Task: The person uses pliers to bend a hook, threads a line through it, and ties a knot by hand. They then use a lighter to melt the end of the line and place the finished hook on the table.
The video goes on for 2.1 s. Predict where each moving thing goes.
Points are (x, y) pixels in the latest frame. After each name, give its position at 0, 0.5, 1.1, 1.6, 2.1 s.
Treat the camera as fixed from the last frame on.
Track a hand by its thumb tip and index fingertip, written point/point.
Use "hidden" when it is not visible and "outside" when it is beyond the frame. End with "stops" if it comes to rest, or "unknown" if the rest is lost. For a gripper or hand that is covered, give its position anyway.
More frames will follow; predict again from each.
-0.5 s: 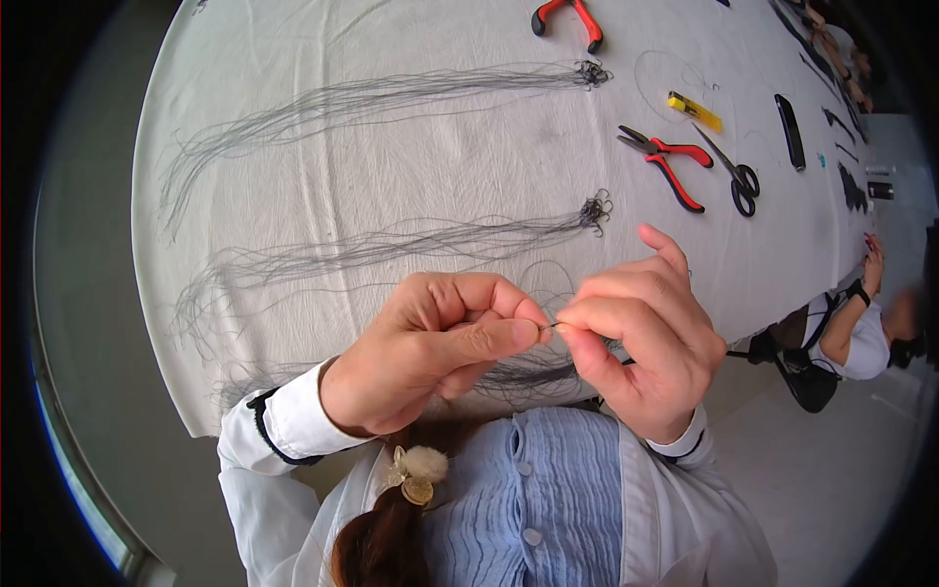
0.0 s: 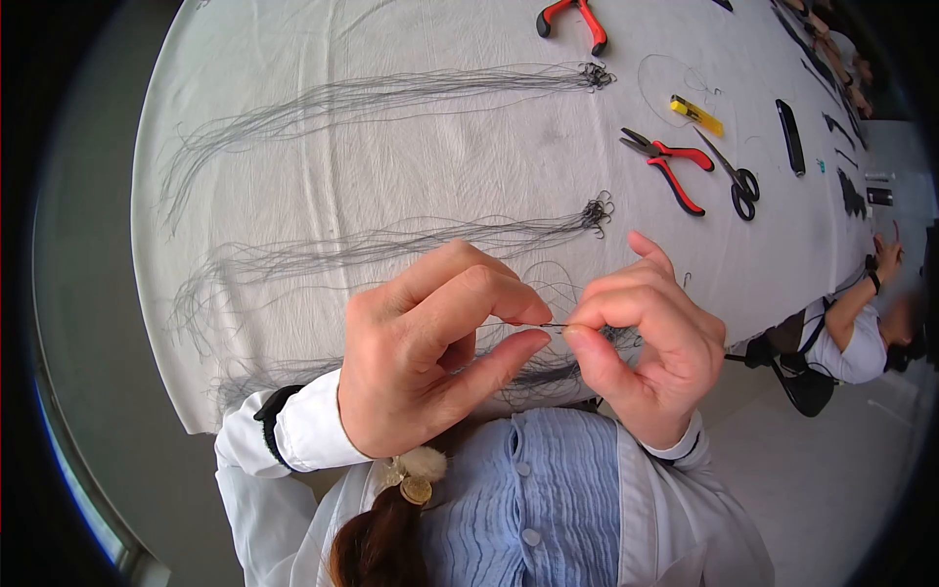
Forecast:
small metal fishing hook with thin line: (556, 326) (545, 335) (553, 343) stops
left hand: (529, 347)/(526, 317) (506, 344)/(513, 336) (529, 359)/(536, 340) (524, 341)/(530, 345) (519, 362)/(513, 354)
right hand: (571, 327)/(591, 329) (560, 336)/(570, 332) (573, 334)/(582, 331) (558, 341)/(576, 330) (566, 343)/(586, 347)

